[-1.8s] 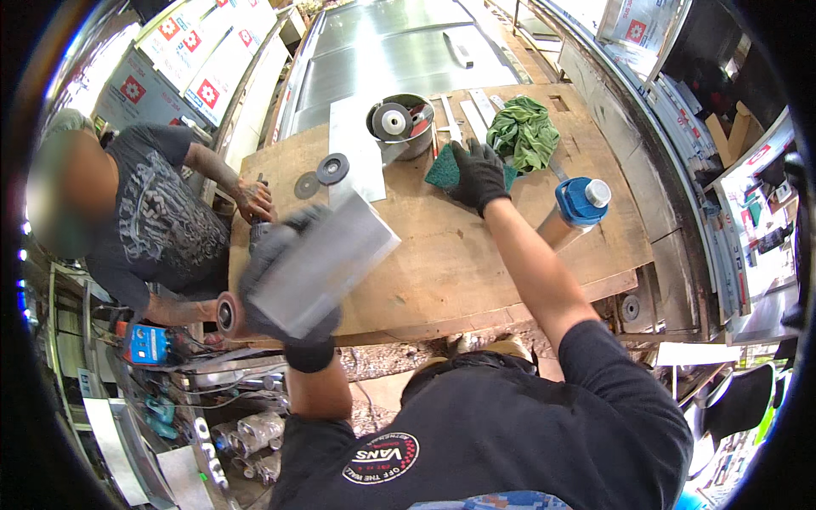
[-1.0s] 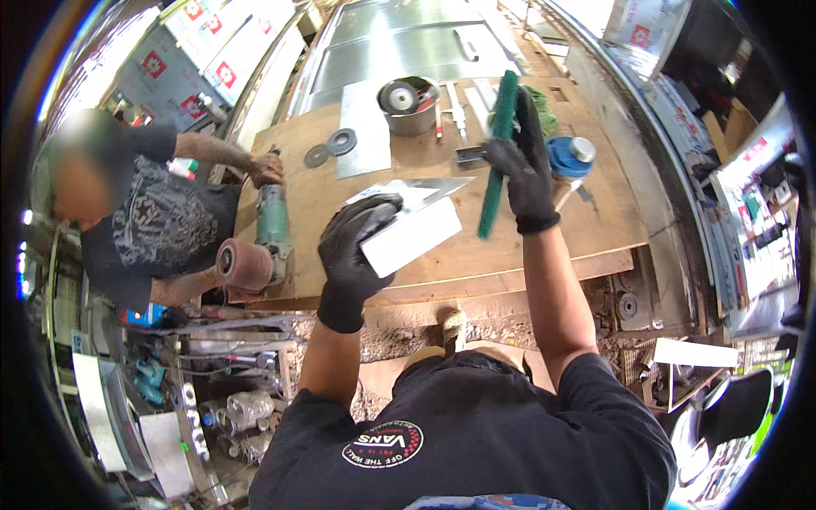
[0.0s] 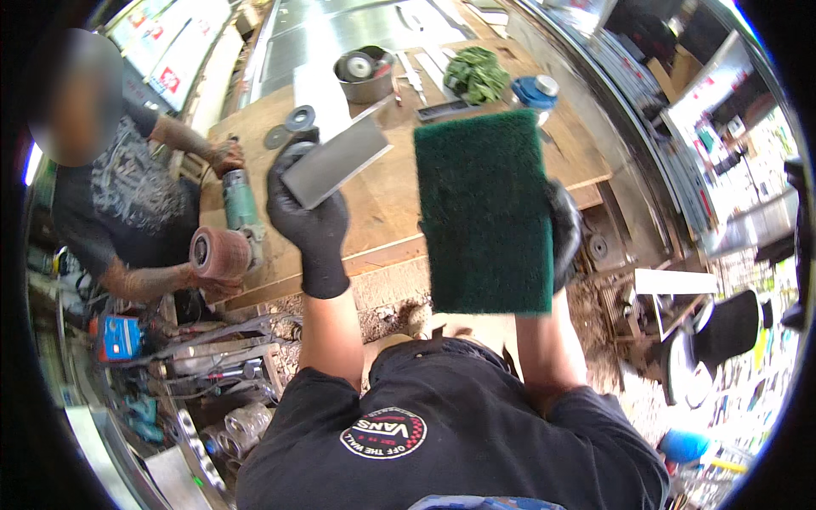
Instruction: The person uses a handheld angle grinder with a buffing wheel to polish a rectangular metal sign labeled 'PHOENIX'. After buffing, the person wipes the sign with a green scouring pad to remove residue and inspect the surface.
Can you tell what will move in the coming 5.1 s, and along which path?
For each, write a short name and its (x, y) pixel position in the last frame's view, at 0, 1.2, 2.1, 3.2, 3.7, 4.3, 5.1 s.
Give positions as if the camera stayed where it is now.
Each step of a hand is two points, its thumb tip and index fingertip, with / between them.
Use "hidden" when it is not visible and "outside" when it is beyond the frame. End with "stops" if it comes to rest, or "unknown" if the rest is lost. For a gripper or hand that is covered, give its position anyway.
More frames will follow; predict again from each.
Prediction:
bent stainless steel sign plate: (337, 158) (393, 142) (377, 138) (318, 142) (370, 131) (361, 133) (420, 142)
green scouring pad: (485, 213) (476, 214) (369, 189) (341, 164) (369, 175) (375, 164) (409, 189)
left hand: (320, 157)/(305, 146) (382, 147)/(362, 137) (366, 174)/(346, 156) (383, 175)/(364, 155) (394, 171)/(375, 149) (404, 183)/(382, 154) (416, 171)/(396, 148)
right hand: (532, 202)/(492, 164) (392, 293)/(490, 172) (356, 259)/(344, 171) (351, 234)/(349, 141) (355, 230)/(369, 132) (359, 227)/(381, 128) (374, 230)/(412, 126)

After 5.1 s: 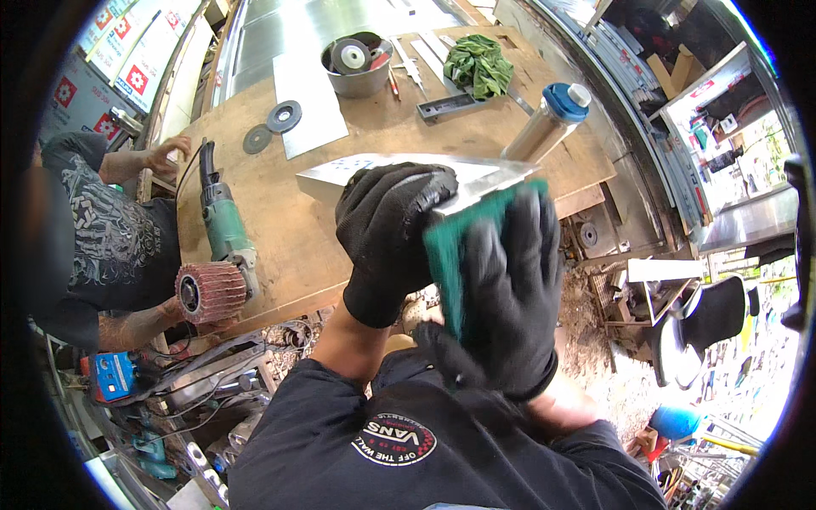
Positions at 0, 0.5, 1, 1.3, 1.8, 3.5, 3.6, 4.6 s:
bent stainless steel sign plate: (459, 176) (462, 167) (325, 176) (325, 178) (325, 181) (428, 185) (419, 184) (472, 190)
green scouring pad: (465, 249) (454, 229) (436, 186) (413, 175) (413, 186) (445, 244) (429, 238) (456, 280)
left hand: (455, 211)/(430, 183) (454, 204)/(432, 179) (450, 197)/(421, 162) (443, 193)/(414, 159) (440, 200)/(412, 169) (421, 233)/(372, 204) (417, 235)/(370, 207) (447, 209)/(429, 187)
right hand: (420, 292)/(470, 171) (418, 288)/(462, 171) (411, 272)/(457, 147) (404, 263)/(441, 138) (403, 275)/(439, 149) (401, 334)/(421, 284) (395, 330)/(411, 278) (435, 335)/(451, 271)

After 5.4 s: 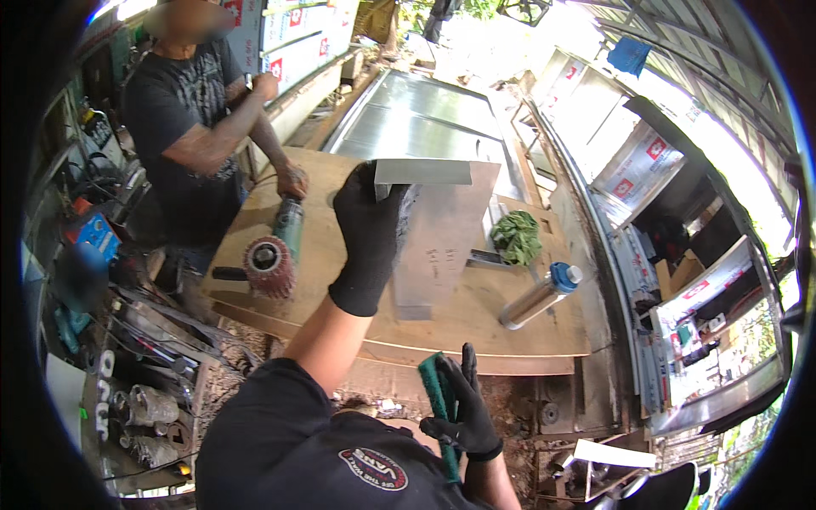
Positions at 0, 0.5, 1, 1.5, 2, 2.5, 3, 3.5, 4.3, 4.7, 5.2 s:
bent stainless steel sign plate: (437, 229) (422, 229) (445, 246) (450, 250) (418, 242) (421, 248) (443, 246) (409, 219) (392, 324) (398, 331) (395, 338)
green scouring pad: (440, 411) (402, 395) (426, 417) (432, 421) (411, 429) (408, 436) (423, 438) (423, 432) (479, 445) (511, 435) (496, 437)
left hand: (413, 174)/(401, 165) (417, 186)/(387, 176) (436, 200)/(404, 181) (438, 198)/(411, 181) (392, 202)/(382, 180) (385, 210)/(381, 187) (420, 239)/(406, 187) (395, 258)/(384, 228) (370, 290)/(373, 290) (375, 298)/(378, 299) (375, 309)/(378, 310)
right hand: (417, 425)/(443, 357) (384, 410)/(397, 348) (410, 421)/(422, 368) (416, 419)/(429, 375) (396, 422)/(408, 383) (394, 426)/(408, 390) (413, 432)/(422, 396) (413, 424)/(423, 390) (445, 436)/(457, 408) (549, 435)/(520, 396) (525, 422)/(509, 392)

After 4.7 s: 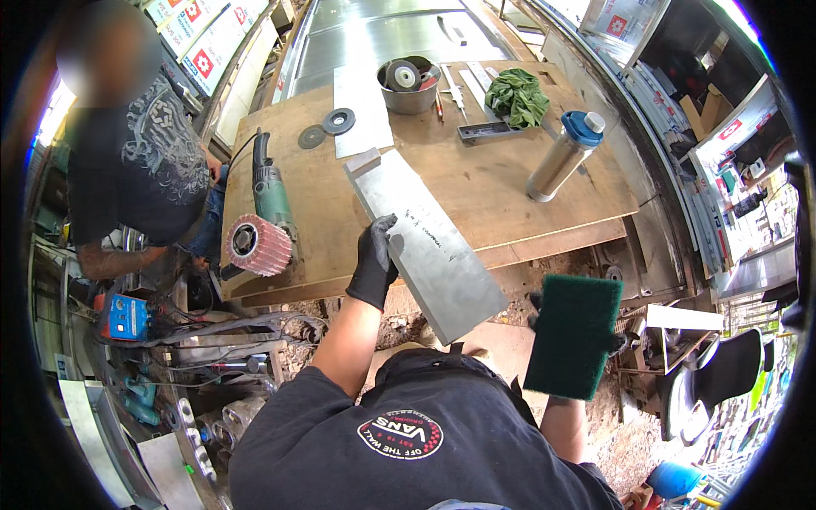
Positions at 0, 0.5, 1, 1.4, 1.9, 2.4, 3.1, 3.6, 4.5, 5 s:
bent stainless steel sign plate: (425, 242) (425, 250) (424, 251) (420, 250) (426, 249) (426, 244) (404, 239) (411, 248) (427, 207) (425, 171)
green scouring pad: (573, 337) (557, 339) (534, 337) (530, 335) (531, 335) (521, 327) (512, 327) (515, 319) (591, 316) (456, 223)
left hand: (387, 218)/(392, 217) (393, 228)/(398, 228) (394, 232)/(400, 232) (394, 232)/(398, 232) (404, 231)/(410, 230) (407, 229)/(410, 230) (444, 332)/(449, 304) (423, 355)/(431, 320) (420, 239)/(411, 218) (421, 199)/(410, 165)
right hand: (614, 331)/(572, 285) (585, 316)/(561, 280) (542, 317)/(537, 283) (543, 313)/(530, 282) (550, 320)/(531, 289) (539, 316)/(516, 282) (546, 308)/(514, 278) (530, 300)/(503, 278) (541, 329)/(568, 249) (427, 294)/(434, 222)

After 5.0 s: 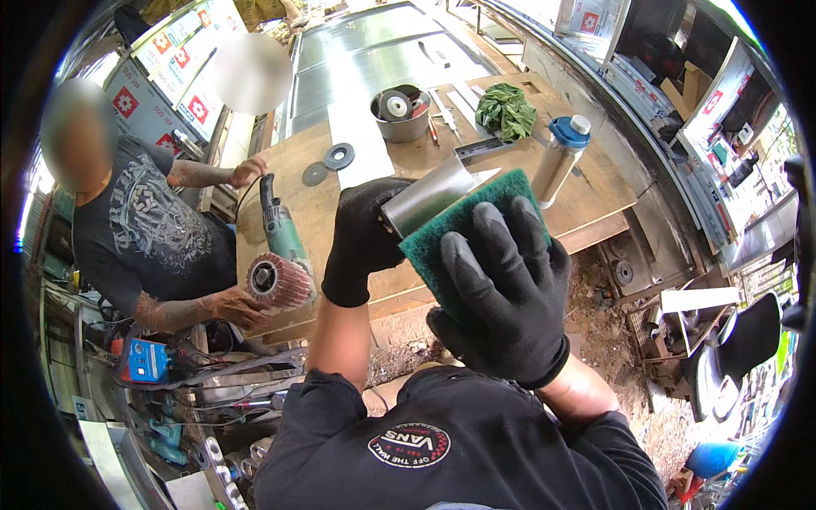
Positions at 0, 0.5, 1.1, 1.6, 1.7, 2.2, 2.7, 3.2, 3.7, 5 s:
bent stainless steel sign plate: (431, 198) (427, 192) (422, 185) (344, 196) (340, 197) (354, 199) (384, 192) (421, 184) (462, 178) hidden
green scouring pad: (465, 242) (426, 206) (440, 214) (435, 192) (411, 180) (416, 177) (417, 181) (446, 197) (513, 244) (458, 192)
left hand: (430, 224)/(417, 193) (423, 233)/(406, 200) (404, 203)/(392, 182) (442, 211)/(429, 188) (443, 218)/(430, 199) (442, 225)/(437, 187) (402, 192)/(397, 177) (400, 190)/(413, 158) (456, 206)/(438, 187) (452, 228)/(454, 198)
right hand: (446, 310)/(446, 244) (418, 260)/(403, 201) (427, 266)/(409, 206) (442, 253)/(421, 172) (430, 247)/(413, 164) (400, 242)/(407, 162) (392, 246)/(398, 167) (410, 248)/(422, 165) (480, 313)/(502, 233) (438, 260)/(456, 175)

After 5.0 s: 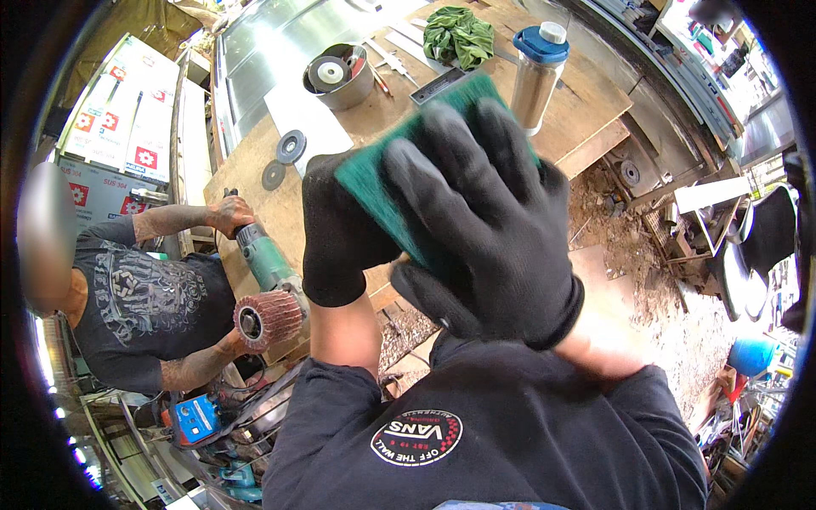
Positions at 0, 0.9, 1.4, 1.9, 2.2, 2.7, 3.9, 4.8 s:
bent stainless steel sign plate: hidden (439, 150) (330, 180) (349, 178) (348, 165) (414, 134) (478, 143) (309, 157)
green scouring pad: (414, 178) (510, 226) (489, 184) (517, 183) (505, 237) (443, 169) (497, 212) (506, 288)
left hand: (426, 211)/(417, 175) (440, 180)/(409, 154) (476, 192)/(455, 173) (498, 191)/(480, 175) (480, 173)/(464, 155) (451, 175)/(431, 163) (457, 178)/(452, 145) (317, 194)/(276, 179)
right hand: (417, 270)/(402, 159) (500, 312)/(501, 216) (476, 242)/(481, 149) (497, 238)/(510, 148) (496, 293)/(511, 190) (444, 265)/(435, 165) (469, 284)/(485, 184) (501, 343)/(500, 277)

